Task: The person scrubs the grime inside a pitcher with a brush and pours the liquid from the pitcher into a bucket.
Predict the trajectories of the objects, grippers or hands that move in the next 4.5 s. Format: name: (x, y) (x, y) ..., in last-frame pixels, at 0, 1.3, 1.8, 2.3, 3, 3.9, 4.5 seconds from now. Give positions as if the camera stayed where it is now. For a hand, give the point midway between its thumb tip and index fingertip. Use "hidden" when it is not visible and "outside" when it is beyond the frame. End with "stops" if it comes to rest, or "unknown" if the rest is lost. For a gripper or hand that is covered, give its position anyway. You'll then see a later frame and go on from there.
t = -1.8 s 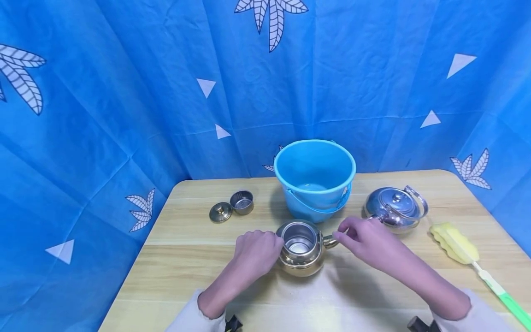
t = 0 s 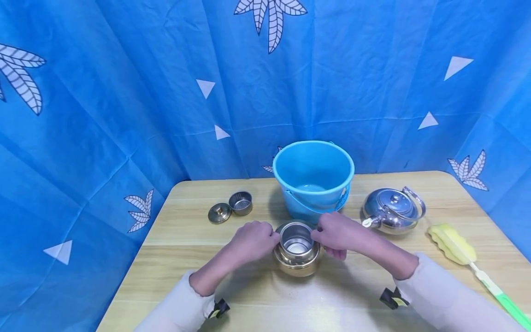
gold metal teapot: (298, 249) (256, 212) (252, 182) (271, 152) (302, 135) (304, 133) (309, 137)
left hand: (269, 241) (226, 212) (219, 184) (241, 158) (276, 146) (283, 159) (284, 162)
right hand: (316, 243) (276, 215) (271, 186) (288, 159) (316, 149) (323, 158) (324, 162)

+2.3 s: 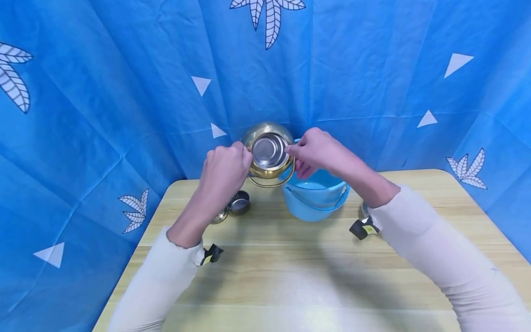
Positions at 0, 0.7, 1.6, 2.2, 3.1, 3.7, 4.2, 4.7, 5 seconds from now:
gold metal teapot: (268, 151) (300, 134) (303, 132) (307, 135) (305, 137) stops
left hand: (238, 157) (274, 145) (280, 158) (282, 161) (281, 161) stops
right hand: (286, 158) (315, 148) (322, 158) (323, 161) (323, 162) (317, 158) stops

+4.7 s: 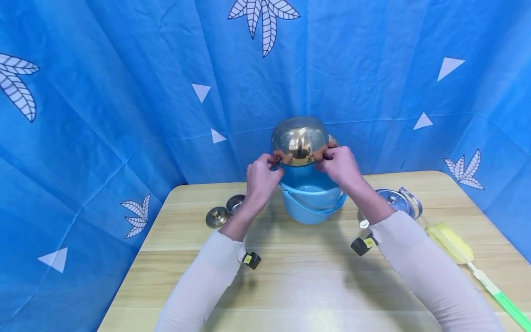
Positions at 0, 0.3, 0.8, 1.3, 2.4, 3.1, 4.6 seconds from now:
gold metal teapot: (300, 142) (301, 141) (302, 141) (302, 139) (298, 141) (296, 136) (290, 144)
left hand: (276, 165) (276, 163) (276, 160) (276, 157) (274, 163) (272, 161) (262, 162)

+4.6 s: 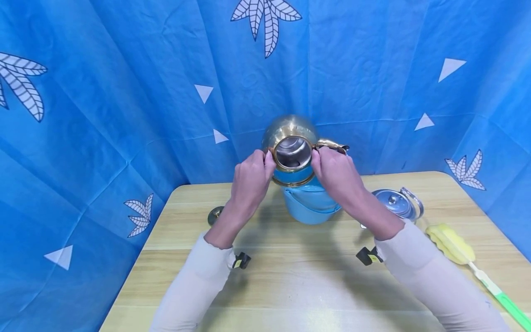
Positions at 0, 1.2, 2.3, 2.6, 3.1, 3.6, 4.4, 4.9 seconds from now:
gold metal teapot: (291, 144) (259, 165) (230, 203) (225, 213) (216, 227) (214, 235) (209, 240) (207, 238)
left hand: (264, 162) (226, 176) (200, 209) (196, 219) (190, 230) (189, 236) (183, 238) (179, 236)
right hand: (315, 160) (276, 174) (247, 208) (240, 217) (231, 230) (228, 235) (217, 235) (214, 235)

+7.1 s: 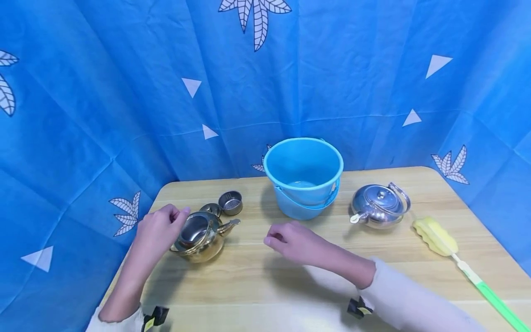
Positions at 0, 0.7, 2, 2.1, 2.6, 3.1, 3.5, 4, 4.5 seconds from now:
left hand: (178, 217) (216, 207) (282, 209) (286, 209) (308, 210) (332, 213) (346, 211) (360, 209) (367, 209)
right hand: (263, 243) (306, 231) (356, 203) (360, 201) (377, 193) (387, 188) (391, 185) stops

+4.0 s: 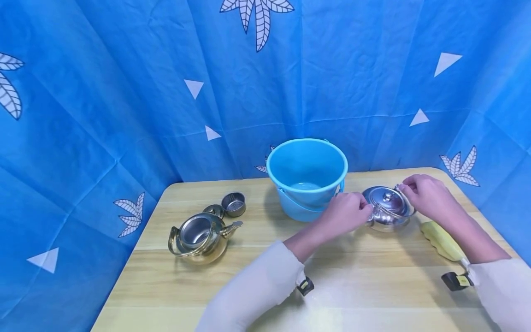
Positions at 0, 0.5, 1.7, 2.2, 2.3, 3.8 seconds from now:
silver teapot with lid: (387, 207) (387, 208) (388, 211) (385, 213) (384, 214) (362, 238)
left hand: (365, 211) (372, 212) (378, 215) (374, 223) (373, 223) (340, 233)
right hand: (400, 185) (399, 186) (400, 193) (400, 199) (400, 200) (377, 226)

